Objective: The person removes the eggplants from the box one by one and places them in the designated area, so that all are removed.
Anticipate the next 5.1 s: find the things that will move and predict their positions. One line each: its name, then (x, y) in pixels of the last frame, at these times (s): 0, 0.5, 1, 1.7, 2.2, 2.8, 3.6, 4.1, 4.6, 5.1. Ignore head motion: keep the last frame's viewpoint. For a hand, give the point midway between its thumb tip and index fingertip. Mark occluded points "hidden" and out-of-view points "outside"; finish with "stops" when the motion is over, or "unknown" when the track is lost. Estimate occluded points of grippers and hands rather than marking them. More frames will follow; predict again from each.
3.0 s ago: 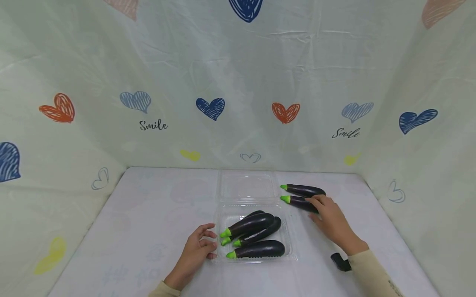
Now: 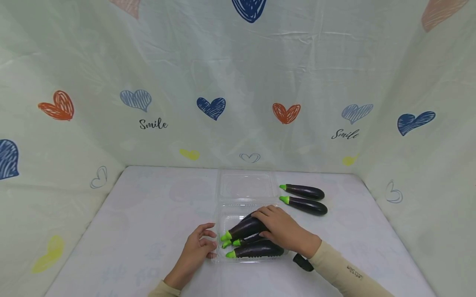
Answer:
dark purple eggplant with green stem: (249, 227) (248, 229) (249, 229) (272, 219) (296, 213) (316, 210) (316, 217) (311, 220) (307, 219) (304, 218)
right hand: (254, 227) (255, 228) (256, 228) (282, 223) (305, 217) (324, 216) (325, 223) (320, 225) (315, 224) (313, 222)

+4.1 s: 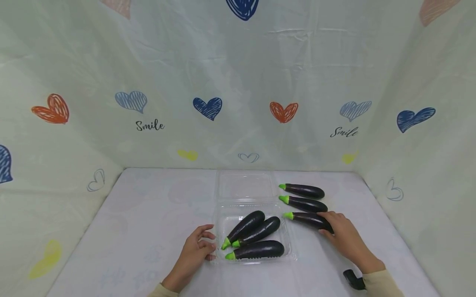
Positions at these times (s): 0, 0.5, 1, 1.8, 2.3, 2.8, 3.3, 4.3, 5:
dark purple eggplant with green stem: (257, 250) (257, 250) (257, 250) (257, 250) (257, 250) (257, 250) (257, 250) (257, 250) (261, 238)
right hand: (320, 225) (315, 223) (313, 221) (299, 218) (276, 227) (263, 241) (263, 249) (264, 254) (272, 241)

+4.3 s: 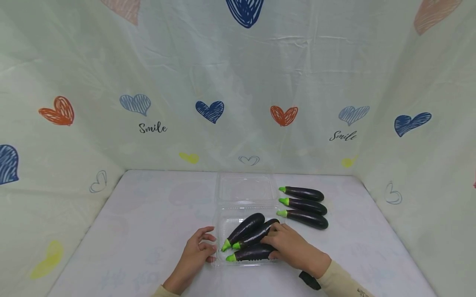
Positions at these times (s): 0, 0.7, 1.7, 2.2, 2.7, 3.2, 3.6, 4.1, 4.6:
dark purple eggplant with green stem: (257, 252) (261, 240) (295, 225) (309, 220) (317, 225) (316, 232) (310, 235) (308, 231) (307, 226)
right hand: (264, 255) (272, 242) (305, 229) (320, 227) (327, 232) (325, 238) (319, 238) (317, 234) (317, 228)

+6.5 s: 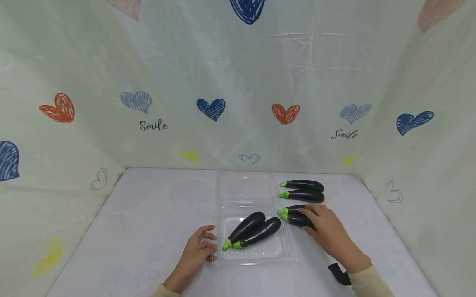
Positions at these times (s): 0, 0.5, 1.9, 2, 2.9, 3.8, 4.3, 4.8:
dark purple eggplant with green stem: (259, 233) (259, 233) (261, 240) (261, 242) (266, 232) (296, 225) (307, 225) (316, 227)
right hand: (302, 222) (278, 228) (265, 239) (266, 239) (272, 232) (302, 228) (315, 230) (323, 232)

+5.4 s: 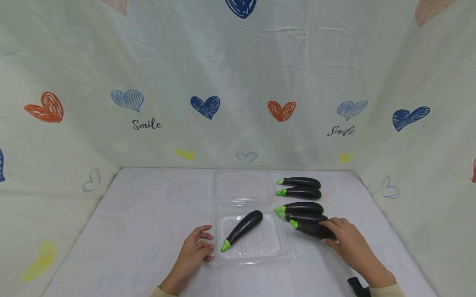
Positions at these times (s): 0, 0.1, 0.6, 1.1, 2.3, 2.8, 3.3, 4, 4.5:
dark purple eggplant with green stem: (315, 230) (314, 231) (312, 233) (310, 235) (305, 227) (303, 225) (310, 230) stops
right hand: (321, 236) (321, 237) (319, 240) (316, 240) (313, 231) (312, 230) (289, 224) (255, 228) (249, 229)

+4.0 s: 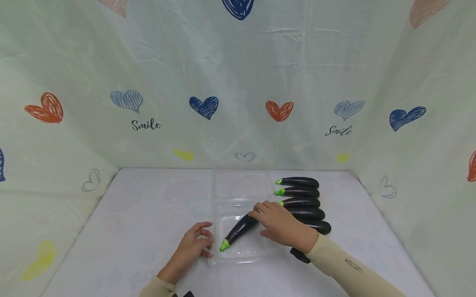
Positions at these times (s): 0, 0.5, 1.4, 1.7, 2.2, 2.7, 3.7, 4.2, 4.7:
dark purple eggplant with green stem: (242, 227) (243, 227) (244, 229) (250, 223) (277, 219) (303, 218) (319, 227) (319, 231) (315, 237)
right hand: (254, 227) (247, 228) (251, 231) (258, 224) (283, 221) (307, 222) (324, 233) (325, 239) (322, 246)

